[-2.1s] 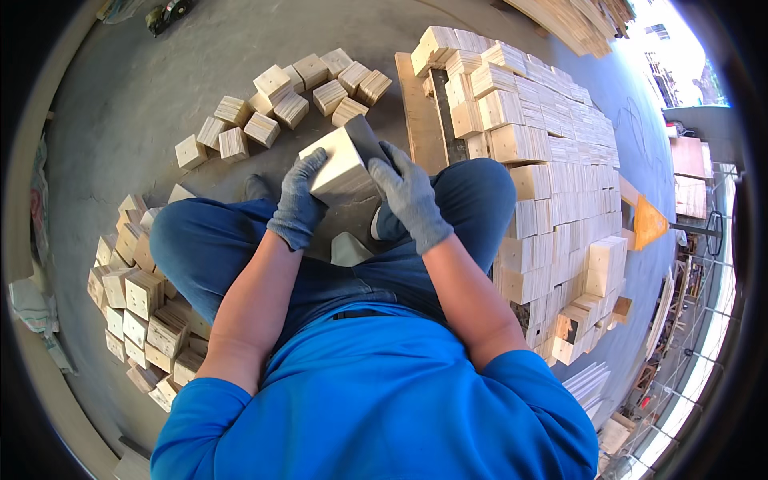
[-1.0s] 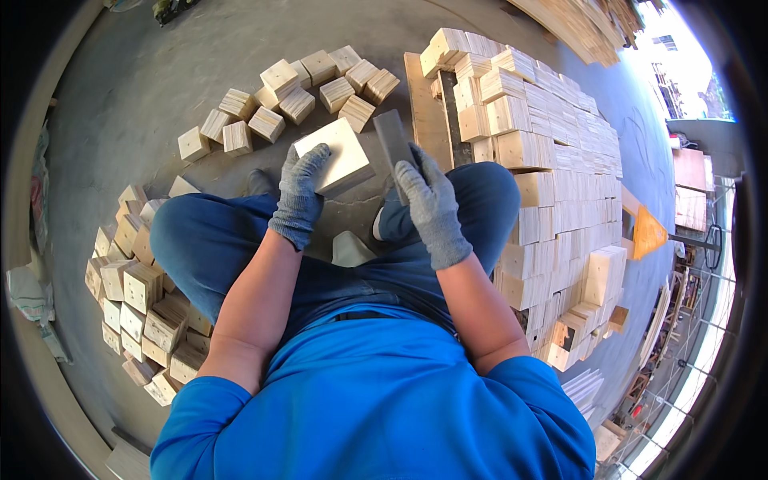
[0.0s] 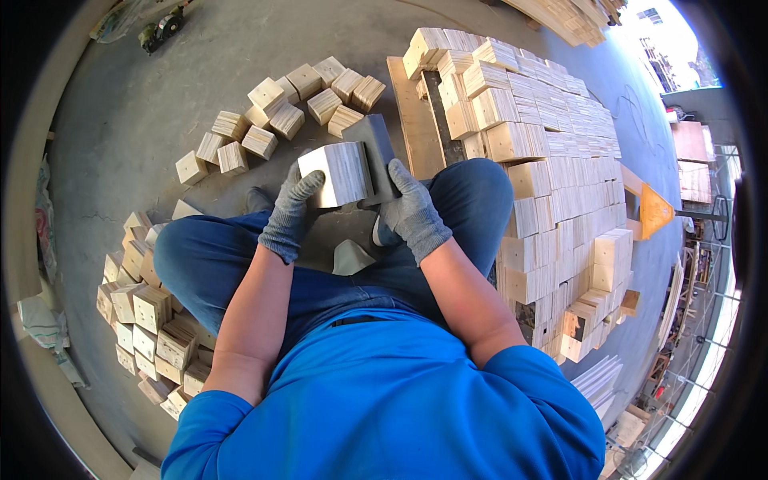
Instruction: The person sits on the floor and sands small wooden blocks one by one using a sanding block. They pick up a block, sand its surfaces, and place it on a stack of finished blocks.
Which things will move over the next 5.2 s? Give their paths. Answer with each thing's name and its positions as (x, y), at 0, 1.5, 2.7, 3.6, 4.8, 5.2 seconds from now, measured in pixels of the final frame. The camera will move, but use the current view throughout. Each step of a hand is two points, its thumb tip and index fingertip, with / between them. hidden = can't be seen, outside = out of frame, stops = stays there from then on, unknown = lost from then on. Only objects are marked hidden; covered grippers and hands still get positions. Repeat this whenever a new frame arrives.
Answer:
light plywood block: (336, 174) (300, 157) (322, 155) (307, 159) (339, 172) (329, 168)
dark gray sanding block: (374, 154) (347, 160) (378, 149) (365, 158) (376, 140) (361, 135)
left hand: (320, 177)/(324, 154) (289, 158)/(300, 149) (295, 158)/(316, 147) (284, 155)/(300, 152) (320, 168)/(324, 150) (326, 169)/(326, 154)
right hand: (396, 162)/(374, 159) (345, 194)/(368, 157) (386, 160)/(392, 150) (373, 173)/(383, 154) (380, 155)/(389, 142) (365, 160)/(383, 130)

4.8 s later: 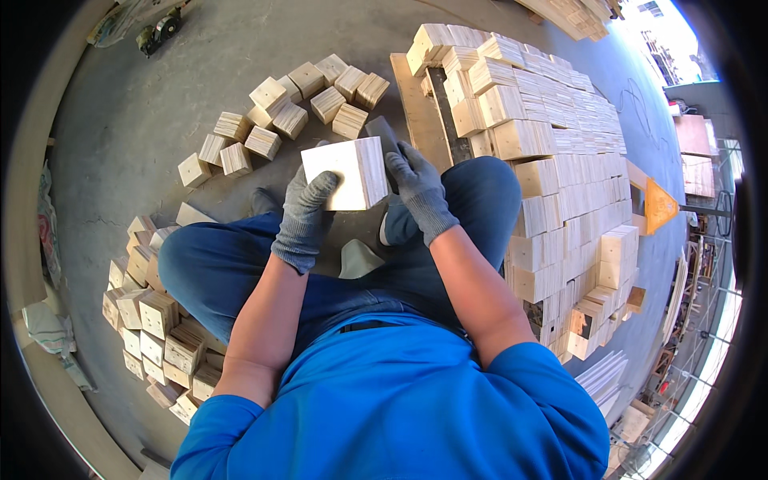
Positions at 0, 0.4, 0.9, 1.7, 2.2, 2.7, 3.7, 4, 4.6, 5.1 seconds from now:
light plywood block: (347, 174) (336, 169) (343, 177) (358, 193) (359, 197) (324, 169) (327, 162) (341, 153) (610, 210) (615, 272)
dark gray sanding block: (384, 140) (370, 136) (407, 142) (398, 146) (388, 159) (479, 108) (540, 137) stops
left hand: (328, 171)/(331, 152) (334, 171)/(332, 155) (333, 181)/(330, 146) (347, 197)/(347, 156) (350, 203)/(344, 157) (303, 161)/(308, 154) (306, 156)/(313, 154) (316, 148)/(328, 140) (301, 162)/(310, 157) (303, 173)/(303, 171)
right hand: (388, 155)/(397, 142) (373, 162)/(392, 130) (420, 160)/(423, 139) (415, 160)/(415, 144) (403, 174)/(406, 153) (490, 123)/(493, 111) (410, 153)/(436, 126) (347, 179)/(366, 144) (589, 214)/(624, 200) (605, 280)/(627, 266)

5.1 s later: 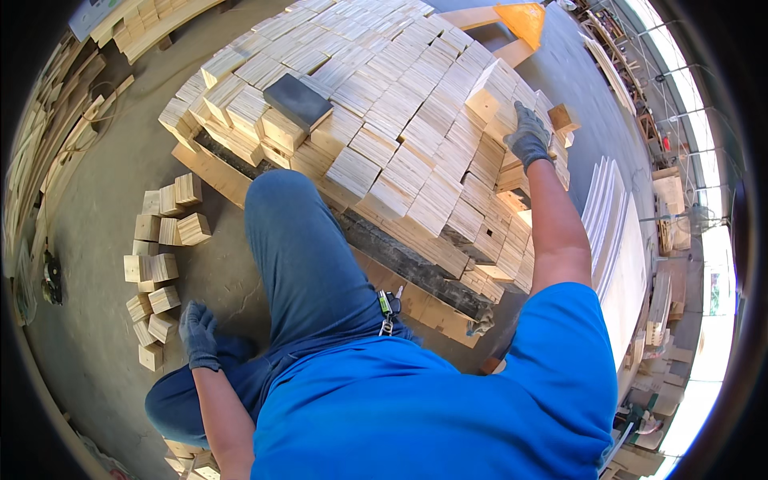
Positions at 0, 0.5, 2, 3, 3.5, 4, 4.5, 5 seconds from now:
light plywood block: (137, 268) (137, 268) (137, 268) (138, 268) (141, 271) (141, 285) (181, 291) (189, 289)
left hand: (191, 306)/(193, 301) (202, 306)/(202, 304) (231, 296)/(221, 292) (152, 281)/(124, 277) (146, 277)/(125, 270) (136, 291)/(139, 292) (177, 312)/(178, 300) (170, 324)/(178, 303)
right hand: (508, 136)/(518, 101) (512, 147)/(520, 117) (268, 123)/(269, 89) (185, 226)/(180, 194) (187, 227)/(177, 195) (192, 224)/(187, 191) (196, 309)/(187, 278) (199, 307)/(201, 290)

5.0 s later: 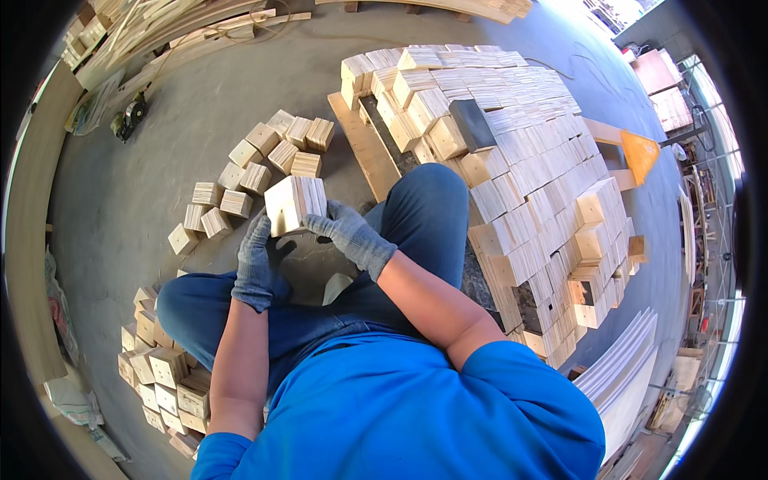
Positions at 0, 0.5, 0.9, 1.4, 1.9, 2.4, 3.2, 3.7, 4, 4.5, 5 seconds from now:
dark gray sanding block: (473, 125) (473, 125) (473, 125) (472, 120) (451, 97) (288, 164) (278, 155) (288, 143) (284, 207) (284, 189) (305, 154)
light plywood block: (295, 204) (282, 193) (273, 186) (280, 190) (273, 185) (254, 186) (264, 193) (273, 192) (257, 188) (260, 190) (278, 193)
left hand: (259, 218)/(273, 208) (256, 203)/(284, 192) (266, 196)/(278, 186) (272, 197)/(285, 191) (253, 192)/(275, 180) (246, 191)/(276, 174) (249, 197)/(272, 183) (255, 196)/(281, 185) (242, 199)/(267, 184) (248, 198)/(272, 184) (255, 198)/(282, 186)
right hand: (304, 221)/(307, 211) (294, 223)/(298, 209) (410, 130)/(437, 103) (467, 144)/(490, 119) (445, 115)/(466, 94) (286, 198)/(302, 153) (279, 178)/(289, 142) (287, 165)/(299, 134) (292, 237)/(291, 197) (288, 220)/(291, 181) (302, 183)/(313, 148)

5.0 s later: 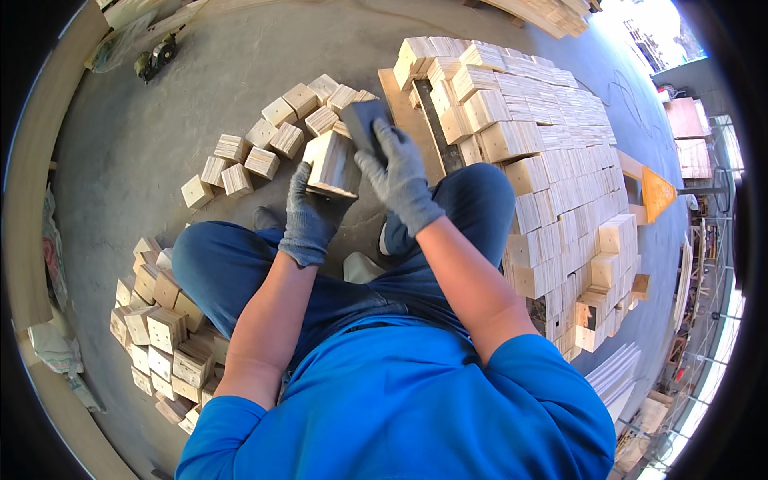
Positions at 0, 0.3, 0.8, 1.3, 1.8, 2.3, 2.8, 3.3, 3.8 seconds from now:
dark gray sanding block: (367, 128) (335, 176) (393, 128) (365, 159) (379, 158) (373, 167) (377, 166) (385, 169) (374, 174)
light plywood block: (332, 164) (314, 157) (341, 168) (320, 167) (328, 173) (326, 174) (331, 175) (322, 172) (324, 175)
left hand: (300, 164)/(329, 155) (286, 162)/(317, 153) (322, 171)/(336, 152) (299, 163)/(319, 155) (307, 170)/(319, 159) (310, 168)/(318, 156) (316, 171)/(326, 163) (301, 167)/(312, 158) (308, 169)/(315, 159)
right hand: (359, 159)/(377, 124) (339, 216)/(343, 174) (398, 139)/(400, 121) (368, 185)/(378, 153) (381, 167)/(384, 150) (378, 174)/(378, 162) (382, 174)/(380, 160) (388, 177)/(390, 166) (380, 180)/(377, 169)

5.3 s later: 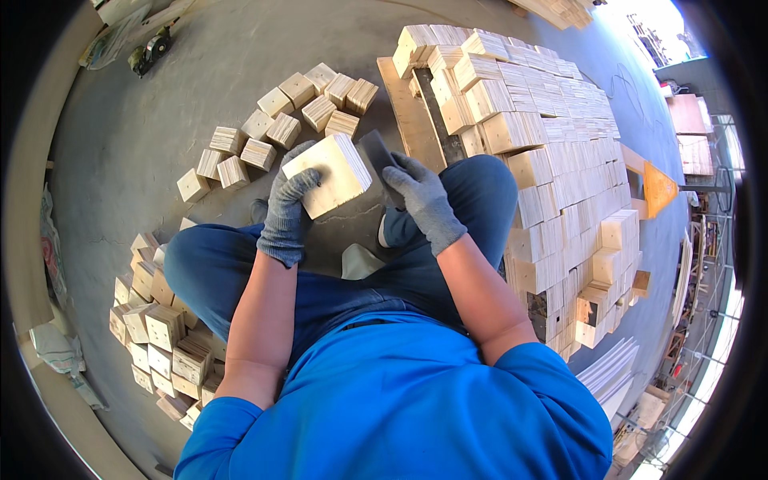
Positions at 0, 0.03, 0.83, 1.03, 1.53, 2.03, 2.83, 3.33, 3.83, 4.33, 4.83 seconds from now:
dark gray sanding block: (380, 161) (385, 159) (374, 165) (378, 141) (381, 142) (389, 157) (380, 172) (392, 151) (377, 183) (377, 168) (380, 162)
light plywood block: (328, 175) (327, 175) (336, 178) (349, 183) (354, 187) (348, 190) (347, 199) (350, 198) (335, 184) (336, 170) (327, 162)
left hand: (314, 176)/(315, 146) (316, 178)/(314, 146) (332, 186)/(320, 149) (346, 191)/(335, 153) (356, 202)/(342, 156) (349, 212)/(324, 141) (346, 207)/(318, 139) (350, 211)/(325, 138) (337, 182)/(307, 134) (313, 166)/(322, 148) (288, 162)/(322, 145)
right hand: (385, 172)/(385, 158) (388, 170)/(388, 156) (384, 183)/(384, 154) (383, 155)/(386, 136) (386, 155)/(388, 137) (404, 169)/(400, 143) (397, 192)/(391, 158) (399, 157)/(398, 148) (386, 171)/(365, 172) (391, 174)/(369, 163) (386, 186)/(383, 148)

